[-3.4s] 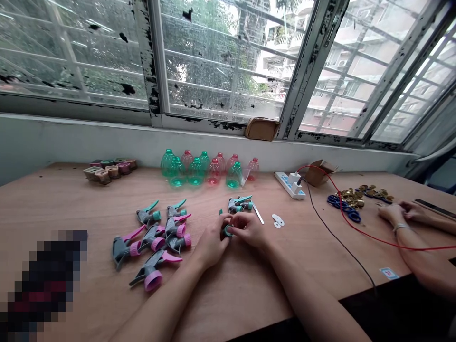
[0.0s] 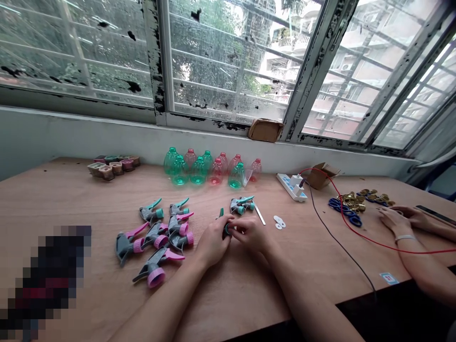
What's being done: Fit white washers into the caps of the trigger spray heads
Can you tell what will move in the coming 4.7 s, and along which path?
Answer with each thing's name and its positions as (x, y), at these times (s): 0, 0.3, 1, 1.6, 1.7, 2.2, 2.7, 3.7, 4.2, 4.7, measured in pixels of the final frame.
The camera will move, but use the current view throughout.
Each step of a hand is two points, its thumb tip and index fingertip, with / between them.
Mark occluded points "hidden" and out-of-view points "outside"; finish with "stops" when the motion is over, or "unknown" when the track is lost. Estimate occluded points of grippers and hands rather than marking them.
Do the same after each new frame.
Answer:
grey and teal trigger spray head: (226, 228) (227, 229) (227, 228) (225, 227) (226, 225) (223, 221) (229, 204) stops
grey and pink trigger spray head: (178, 225) (178, 225) (178, 225) (178, 225) (178, 225) (178, 225) (178, 225) (176, 225) (230, 206) (233, 222)
left hand: (227, 236)/(239, 218) (228, 236)/(239, 218) (228, 235)/(241, 219) (224, 236)/(233, 209) (224, 237)/(233, 209) (239, 256)/(231, 260) (242, 264)/(234, 266) unknown
right hand: (231, 230)/(227, 230) (231, 229)/(228, 229) (230, 228)/(228, 229) (227, 233)/(224, 222) (228, 232)/(226, 221) (229, 231)/(224, 220) (227, 210)/(228, 203) (174, 235)/(188, 231) (229, 209)/(230, 201) (234, 228)/(232, 218)

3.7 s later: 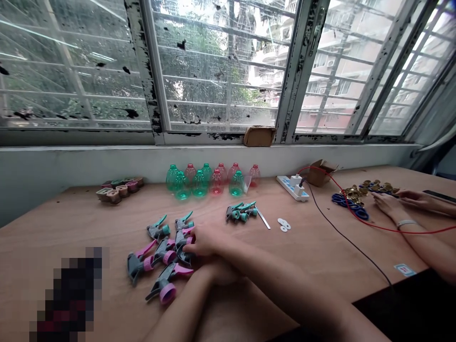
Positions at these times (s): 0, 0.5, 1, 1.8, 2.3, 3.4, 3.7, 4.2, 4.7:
grey and pink trigger spray head: (183, 240) (233, 215) (237, 231) (234, 232) (234, 232) (243, 247) (241, 244) (232, 238) (231, 238)
white washer: hidden hidden hidden hidden (282, 221) (282, 222) (284, 213) (238, 237) (236, 238)
right hand: (183, 251)/(195, 245) (232, 219)/(232, 210) (239, 237)/(236, 227) (242, 237)/(240, 209) (245, 237)/(241, 235) (280, 222)/(282, 222) (279, 215)/(281, 211) (237, 241)/(236, 231) (238, 237)/(236, 237)

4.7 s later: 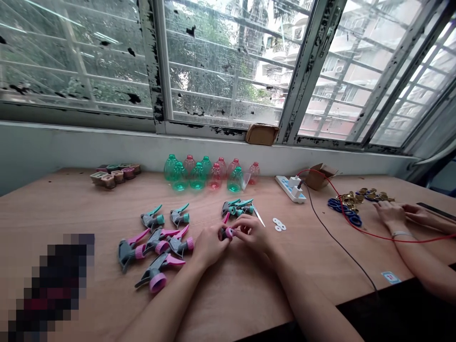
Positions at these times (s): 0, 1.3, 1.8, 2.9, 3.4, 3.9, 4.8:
grey and pink trigger spray head: (226, 232) (226, 233) (225, 232) (218, 210) stops
grey and pink trigger spray head: (180, 246) (180, 246) (180, 246) (180, 246) (180, 246) (190, 238) (232, 235)
white washer: (231, 232) hidden (228, 232) (220, 209) hidden hidden hidden
left hand: (230, 238)/(231, 234) (229, 240)/(231, 236) (228, 240)/(230, 232) (245, 267)/(237, 266) (244, 268)/(238, 264) unknown
right hand: (232, 232)/(230, 231) (230, 235)/(230, 236) (228, 240)/(226, 228) (219, 213)/(219, 206) (201, 236)/(200, 227) (196, 243)/(194, 234) (236, 245)/(232, 234)

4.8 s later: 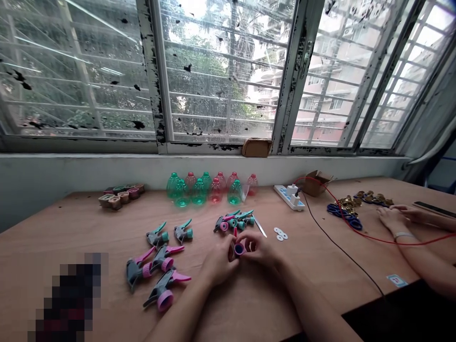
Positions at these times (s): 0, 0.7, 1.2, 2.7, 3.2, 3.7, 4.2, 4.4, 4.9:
white washer: (277, 230) (278, 231) (278, 231) (236, 249) stops
right hand: (242, 257)/(237, 246) (278, 232)/(280, 233) (279, 232)/(280, 228) (238, 248)/(237, 248) (237, 249)/(235, 249) (237, 248)/(235, 249) (238, 249)/(234, 248) (237, 250)/(234, 249) (239, 249)/(237, 252)

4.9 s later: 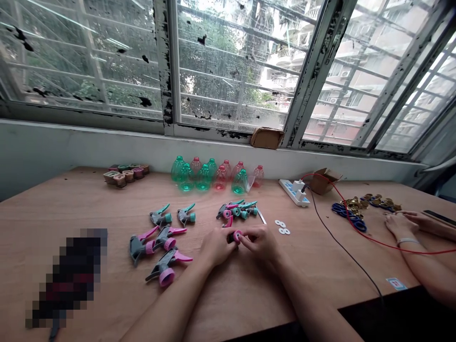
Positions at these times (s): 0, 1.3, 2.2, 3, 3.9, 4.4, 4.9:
grey and pink trigger spray head: (234, 235) (233, 236) (233, 236) (232, 236) (216, 211) (210, 214) (210, 213)
left hand: (238, 241)/(239, 236) (238, 242)/(239, 236) (236, 242)/(240, 237) (236, 245)/(239, 234) (247, 262)/(239, 262) (246, 263)/(240, 263) (243, 261)/(242, 256)
right hand: (239, 237)/(237, 240) (237, 237)/(235, 237) (237, 235)/(236, 241) (240, 243)/(233, 234) (213, 212)/(218, 208) (203, 217)/(207, 208) (188, 227)/(187, 218)

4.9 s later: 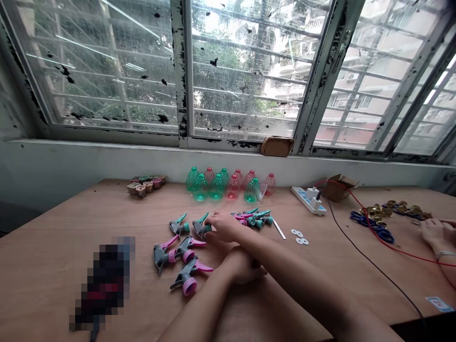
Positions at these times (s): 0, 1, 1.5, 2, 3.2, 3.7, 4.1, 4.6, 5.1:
grey and teal trigger spray head: (202, 227) (259, 242) (256, 246) stops
white washer: hidden hidden hidden hidden (278, 228) (265, 241) (266, 242) (264, 243) (260, 248)
left hand: (265, 271)/(263, 266) (259, 253)/(257, 243) (259, 255)/(260, 244) (259, 257)/(257, 256) (260, 257)/(258, 256) (258, 254)/(257, 252) (258, 254)/(258, 253) stops
right hand: (207, 234)/(206, 226) (259, 250)/(256, 236) (259, 256)/(253, 242) (300, 227)/(296, 224) (277, 227)/(279, 231) (266, 243)/(270, 245) (267, 243)/(268, 244) (266, 242)/(266, 244) (263, 246)/(262, 246)

